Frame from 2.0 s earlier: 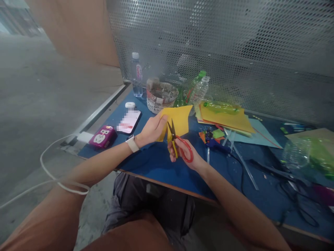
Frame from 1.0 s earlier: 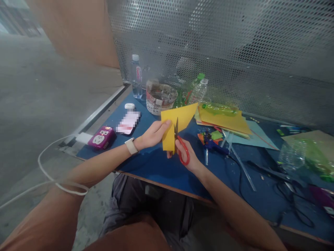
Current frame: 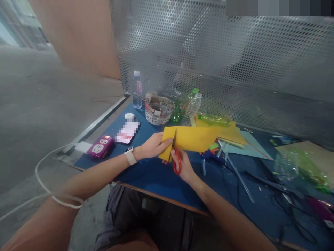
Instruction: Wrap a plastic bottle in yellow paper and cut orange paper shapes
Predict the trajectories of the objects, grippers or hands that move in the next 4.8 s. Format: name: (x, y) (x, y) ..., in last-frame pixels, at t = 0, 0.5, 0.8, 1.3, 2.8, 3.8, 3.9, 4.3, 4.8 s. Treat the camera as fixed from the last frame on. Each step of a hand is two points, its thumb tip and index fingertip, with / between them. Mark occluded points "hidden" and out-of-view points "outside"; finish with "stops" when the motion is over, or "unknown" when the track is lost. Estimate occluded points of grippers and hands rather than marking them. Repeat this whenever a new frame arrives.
yellow paper sheet: (191, 139) (188, 137) (188, 137) (188, 138) (185, 139) (180, 135) (181, 136) (190, 139) (188, 140)

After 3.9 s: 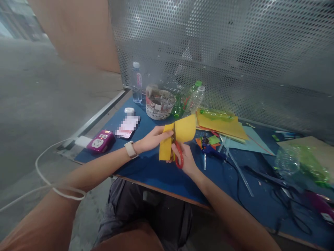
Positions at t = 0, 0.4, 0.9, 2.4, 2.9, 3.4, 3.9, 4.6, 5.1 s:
red-handled scissors: (176, 146) (176, 145) (177, 144) (178, 145) (177, 143) (180, 139) (186, 119) (174, 89) (170, 100)
yellow paper sheet: (183, 130) (191, 133) (190, 134) (191, 135) (194, 136) (198, 134) (174, 141) (174, 143) (175, 144)
wide yellow paper strip: hidden hidden hidden hidden (167, 145) (171, 138) (178, 112) (167, 99) (167, 99)
left hand: (175, 130)/(174, 136) (176, 130)/(176, 136) (176, 130)/(175, 144) (177, 135)/(175, 150) (177, 135)/(174, 144) (170, 127)/(177, 136) (164, 133)/(165, 132) (161, 134)/(166, 133) (160, 135)/(166, 135)
right hand: (169, 143)/(172, 151) (167, 144)/(172, 151) (171, 142)/(171, 152) (173, 142)/(174, 155) (169, 141)/(171, 151) (164, 145)/(172, 145) (171, 122)/(179, 122) (165, 93)/(173, 95) (171, 106)/(173, 105)

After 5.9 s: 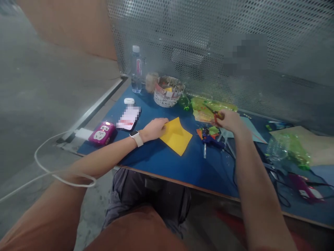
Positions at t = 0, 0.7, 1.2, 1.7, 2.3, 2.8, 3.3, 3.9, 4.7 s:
red-handled scissors: (216, 115) (205, 110) (209, 108) (209, 113) (210, 123) (208, 124) (207, 128) (202, 130) (191, 129)
yellow paper sheet: (176, 136) (176, 137) (176, 136) (177, 119) (179, 114) (183, 111) (183, 111) (180, 111) (160, 97)
left hand: (163, 127)/(167, 127) (162, 127)/(166, 129) (163, 126)/(165, 128) (161, 112)/(162, 114) (173, 118)/(174, 116) (180, 139)/(183, 128) (177, 128)/(175, 135) (179, 128)/(172, 137) (169, 112)/(169, 131)
right hand: (213, 120)/(220, 119) (208, 114)/(204, 110) (207, 110)/(207, 107) (197, 116)/(201, 118) (194, 120)/(200, 125) (192, 122)/(198, 126) (189, 126)/(195, 131) (185, 127)/(193, 131) (182, 128)/(185, 135)

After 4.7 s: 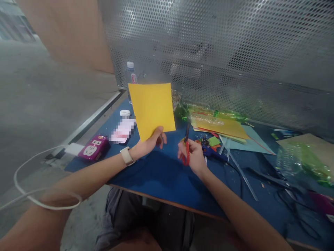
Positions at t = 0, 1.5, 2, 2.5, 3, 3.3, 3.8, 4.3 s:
red-handled scissors: (187, 142) (175, 149) (175, 148) (174, 147) (175, 149) (176, 149) stops
yellow paper sheet: (153, 109) (155, 112) (155, 112) (155, 113) (156, 114) (160, 117) (159, 116) (162, 120)
left hand: (162, 125)/(164, 144) (168, 130)/(168, 143) (168, 130)/(168, 143) (168, 129)/(167, 142) (169, 131)/(168, 142) (170, 133)/(169, 145) (171, 134)/(167, 147) (172, 137)/(167, 151)
right hand: (177, 142)/(181, 149) (169, 149)/(170, 155) (167, 148)/(171, 155) (168, 147)/(171, 155) (169, 147)/(171, 156) (170, 146)/(171, 155) (170, 146)/(173, 156) (172, 144)/(172, 154)

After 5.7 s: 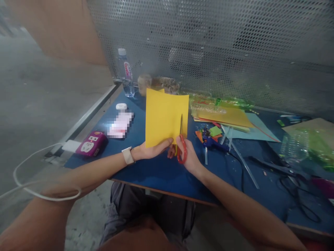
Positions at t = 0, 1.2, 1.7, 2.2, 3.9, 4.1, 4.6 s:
red-handled scissors: (181, 139) (188, 133) (190, 134) (190, 132) (180, 123) (187, 109) (189, 114)
yellow paper sheet: (165, 118) (168, 126) (170, 129) (170, 129) (177, 139) (180, 142) (193, 149)
narrow yellow paper strip: hidden (192, 115) (195, 119) (196, 119) hidden (182, 117) hidden
left hand: (177, 138)/(169, 154) (176, 149)/(172, 152) (175, 153)/(174, 154) (174, 153)/(175, 153) (171, 146)/(168, 149) (173, 152)/(170, 154) (173, 156)/(168, 154)
right hand: (175, 134)/(173, 148) (182, 130)/(180, 140) (184, 131)/(175, 136) (185, 129)/(177, 136) (180, 127)/(179, 124) (181, 110)/(185, 109) unknown

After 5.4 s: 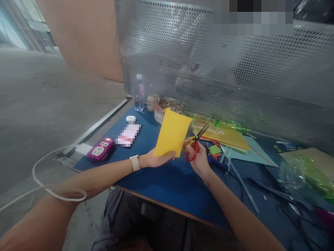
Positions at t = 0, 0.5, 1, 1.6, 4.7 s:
red-handled scissors: (195, 142) (191, 152) (193, 150) (197, 148) (192, 152)
yellow paper sheet: (172, 134) (171, 135) (178, 139) (183, 135) (173, 145)
right hand: (185, 145)/(186, 144) (175, 153)/(183, 153) (178, 151)/(184, 151) (180, 150)/(188, 150) (178, 151)/(186, 154)

